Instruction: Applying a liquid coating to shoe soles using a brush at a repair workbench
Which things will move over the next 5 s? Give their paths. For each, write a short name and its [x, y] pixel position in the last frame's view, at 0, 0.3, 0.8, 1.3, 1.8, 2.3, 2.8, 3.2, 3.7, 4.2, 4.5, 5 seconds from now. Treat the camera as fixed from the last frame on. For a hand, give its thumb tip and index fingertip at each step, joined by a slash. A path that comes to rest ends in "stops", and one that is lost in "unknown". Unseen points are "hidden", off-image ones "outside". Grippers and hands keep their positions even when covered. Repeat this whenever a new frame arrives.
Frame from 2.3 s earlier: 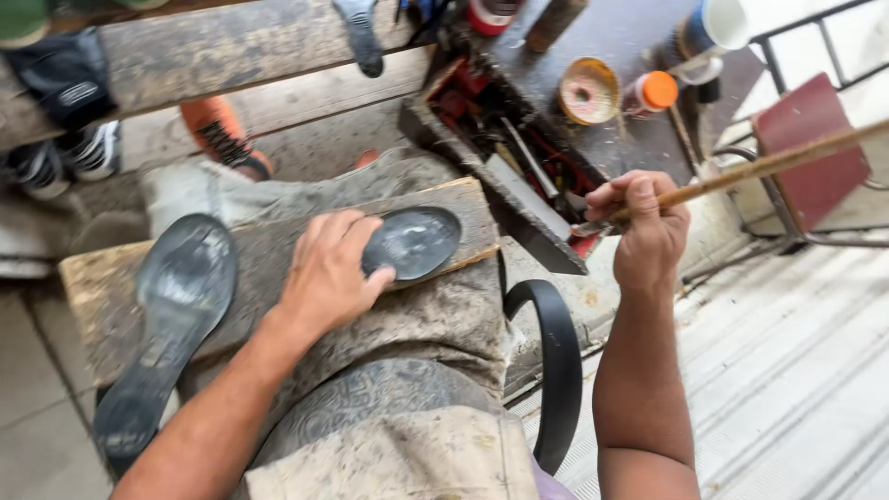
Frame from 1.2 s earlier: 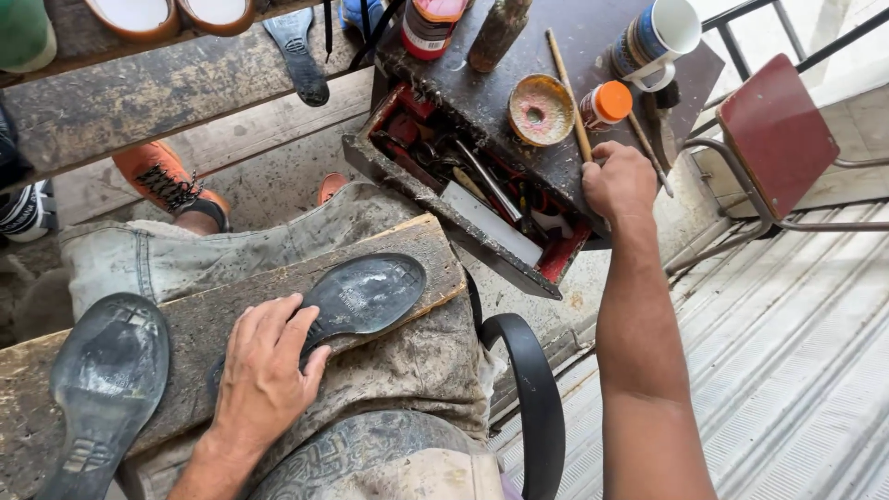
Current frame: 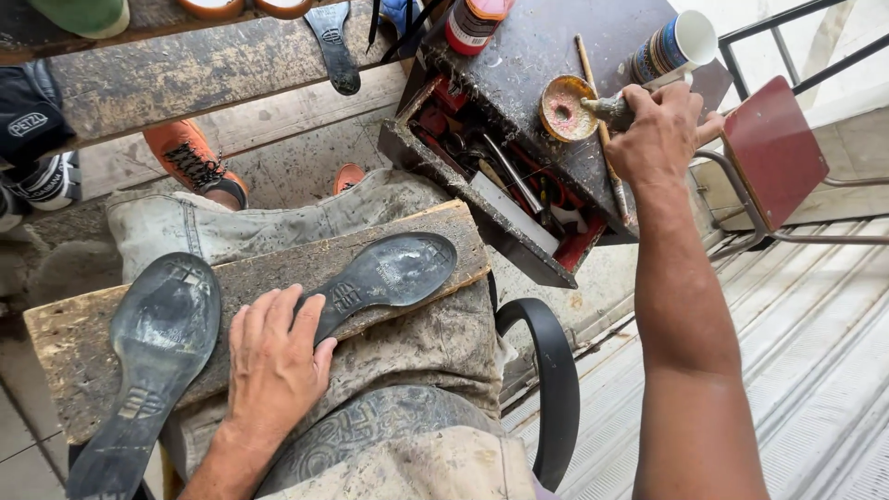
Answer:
long wooden-handled brush: [600, 122] [600, 122] [600, 122] [600, 122] [600, 122] [600, 122] [600, 122] [600, 122] [612, 155] [720, 132] [686, 79] [653, 109]
crusty brown bottle: [632, 110] [613, 104] [610, 105] [616, 94] [617, 95] [617, 117] [530, 36] [517, 57] stops
left hand: [330, 344]/[317, 299] [306, 360]/[305, 306] [301, 357]/[300, 307] [302, 358]/[300, 311] [303, 357]/[300, 309] [303, 358]/[300, 309] [305, 360]/[300, 310] [304, 353]/[303, 302] [314, 362]/[301, 311] [323, 373]/[300, 311] [316, 359]/[277, 305] [319, 344]/[297, 288]
right hand: [617, 133]/[622, 100] [629, 119]/[613, 102] [616, 126]/[608, 101] [624, 117]/[618, 94] [628, 114]/[623, 96] [616, 142]/[632, 104] [512, 48]/[542, 16] [599, 115]/[611, 106] [629, 212]/[644, 188] [622, 127]/[624, 117] [590, 116]/[587, 101] [608, 98]/[622, 103]

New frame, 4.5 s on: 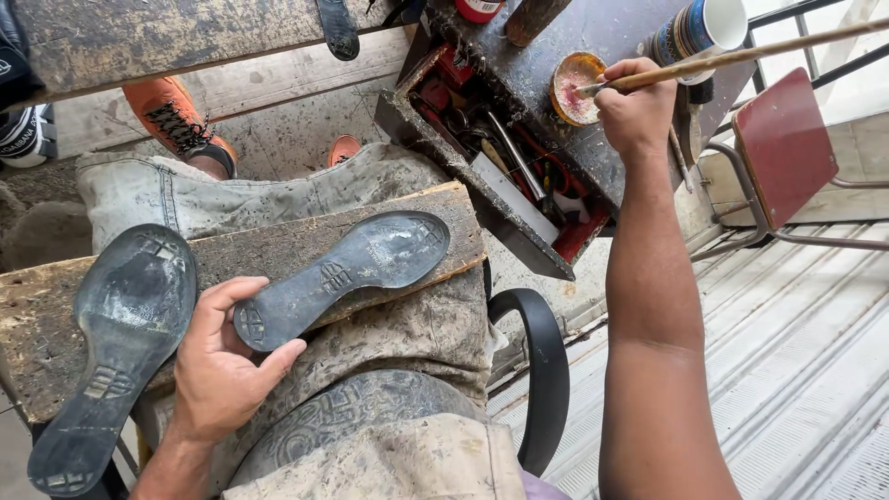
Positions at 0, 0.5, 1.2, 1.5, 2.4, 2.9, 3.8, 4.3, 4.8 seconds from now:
long wooden-handled brush: [733, 57] [682, 93] [444, 225] [429, 277] [360, 323] [283, 287] [322, 282] [364, 302] [239, 321]
left hand: [299, 343]/[257, 285] [302, 329]/[281, 268] [315, 335]/[279, 271] [312, 337]/[277, 275] [314, 341]/[282, 288] [314, 345]/[285, 297] stops
right hand: [604, 96]/[604, 79] [626, 78]/[641, 84] [404, 218]/[406, 212] [378, 241]/[378, 244] [391, 239]/[386, 250] [439, 210]/[443, 210] [426, 212]/[431, 212] [385, 229]/[385, 232] [441, 187]/[442, 191]

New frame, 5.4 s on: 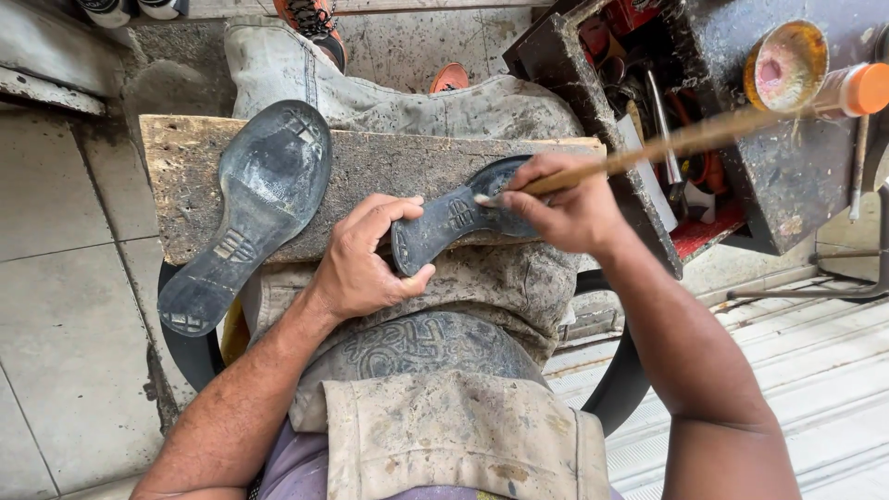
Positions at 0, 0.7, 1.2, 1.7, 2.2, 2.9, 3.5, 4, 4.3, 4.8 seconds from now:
long wooden-handled brush: [646, 150] [836, 187] outside outside [736, 206] [776, 306] [821, 255] [805, 226] [782, 212] [711, 319]
black rubber shoe sole: [469, 211] [476, 215] [482, 273] [470, 273] [466, 276] [477, 277] [481, 281] [467, 273] [457, 275] [452, 279]
left hand: [429, 266]/[419, 211] [434, 275]/[421, 216] [417, 285]/[449, 261] [462, 268]/[480, 265] [461, 261]/[483, 225] [479, 192]/[512, 178] [483, 207]/[526, 150] [464, 198]/[510, 153] [450, 195]/[519, 184] [447, 180]/[517, 201]
right hand: [508, 197]/[511, 196] [633, 191]/[633, 190] [820, 72]/[827, 60] [824, 98]/[847, 110] [567, 203]/[582, 190] [588, 244]/[610, 240] [627, 171]/[653, 183] [589, 193]/[609, 208] [576, 188]/[599, 216] [513, 237]/[521, 248]

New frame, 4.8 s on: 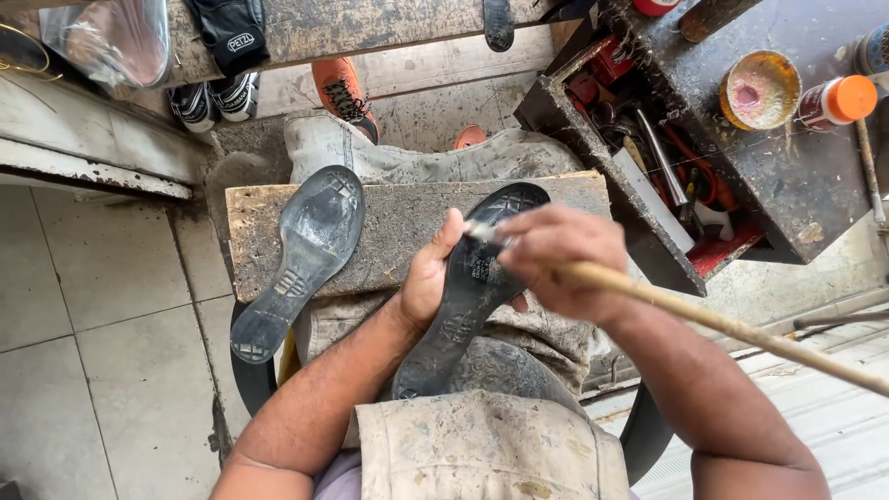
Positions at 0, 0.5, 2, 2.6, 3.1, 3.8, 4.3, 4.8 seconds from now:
long wooden-handled brush: [681, 307] [715, 236] [667, 227] [655, 206] [661, 218] [675, 193] [658, 168] [629, 325]
left hand: [454, 217]/[513, 228] [477, 223]/[524, 222] [445, 302]/[481, 258] [459, 307]/[480, 257] [461, 306]/[479, 250] stops
right hand: [508, 254]/[514, 262] [563, 197]/[579, 197] [542, 245]/[554, 238] [537, 272]/[537, 270] [542, 276]/[538, 277] [558, 210]/[574, 205] [556, 218]/[568, 216] [562, 239]/[552, 246]

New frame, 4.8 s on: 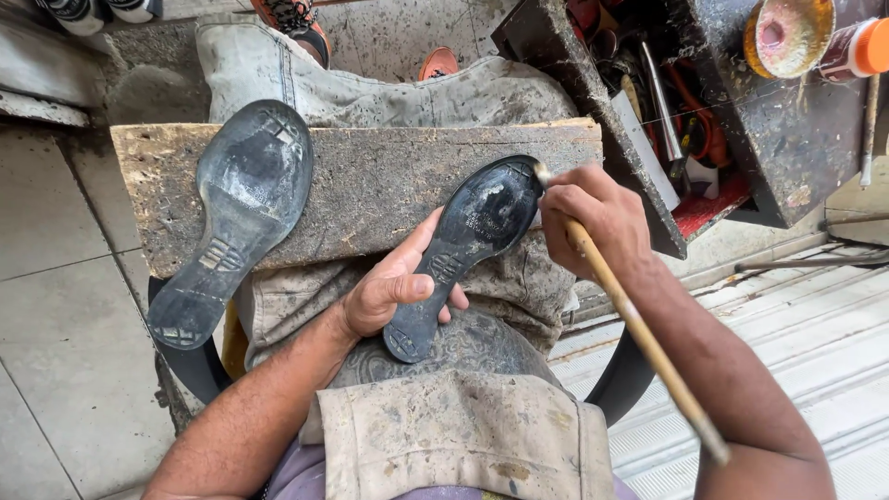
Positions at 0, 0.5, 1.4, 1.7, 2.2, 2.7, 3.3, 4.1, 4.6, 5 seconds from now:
long wooden-handled brush: [625, 306] [671, 143] [681, 143] outside outside [730, 137] [680, 107] [699, 119] [703, 128] [711, 110]
black rubber shoe sole: [451, 258] [450, 259] [455, 256] [476, 229] [479, 179] [483, 173] [477, 176] [485, 175] stops
left hand: [430, 287]/[450, 211] [432, 286]/[452, 212] [436, 279]/[454, 208] [487, 261]/[483, 181] [470, 242]/[462, 155] [445, 227]/[436, 176] [434, 230]/[422, 177] [437, 228]/[421, 189] [438, 228]/[421, 194] [444, 233]/[417, 199]
right hand: [555, 203]/[544, 212] [510, 220]/[524, 219] [541, 254]/[552, 253] [874, 67]/outside [832, 29]/[853, 23] [637, 135]/[663, 132] [532, 139]/[550, 135] [541, 172]/[551, 171] [543, 143]/[560, 141] [560, 166]/[569, 165]

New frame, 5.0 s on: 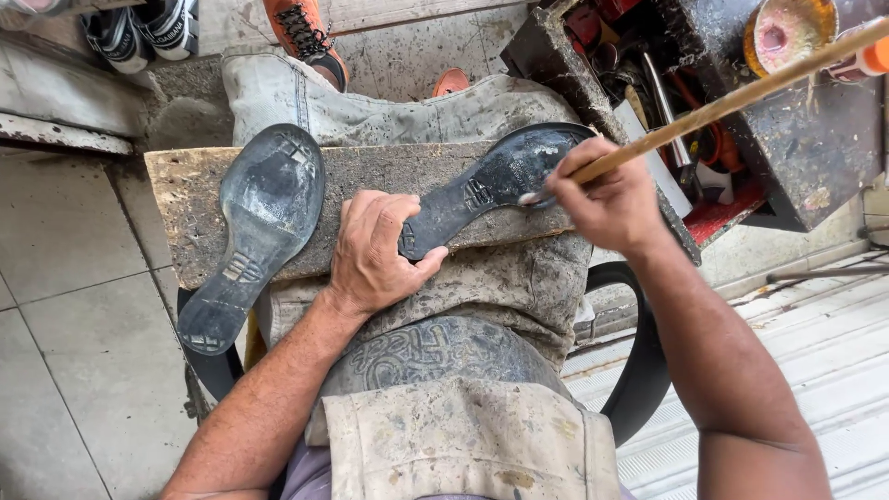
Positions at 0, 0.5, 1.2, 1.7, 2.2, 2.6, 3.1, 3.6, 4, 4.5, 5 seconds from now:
long wooden-handled brush: [702, 118] [697, 130] [664, 213] [758, 110] [738, 114] outside outside [652, 202] [668, 143] [639, 134] [685, 182]
black rubber shoe sole: [482, 190] [480, 192] [479, 189] [482, 193] [481, 188] [505, 186] [499, 183] [484, 188] [483, 191] [484, 188] [490, 186]
left hand: [444, 245]/[416, 213] [444, 244]/[416, 213] [441, 246]/[417, 213] [439, 244]/[416, 219] [445, 249]/[422, 214] [471, 257]/[440, 206] [449, 254]/[418, 210] [434, 254]/[409, 210] [432, 253]/[408, 215] stops
right hand: [557, 177]/[565, 176] [556, 171]/[564, 164] [546, 141]/[546, 155] [611, 136]/[617, 144] [511, 197]/[527, 188] [863, 30]/[878, 23] [879, 30]/outside [476, 222]/[487, 207] [513, 164]/[529, 158] [480, 207]/[488, 198] [518, 196]/[529, 199]

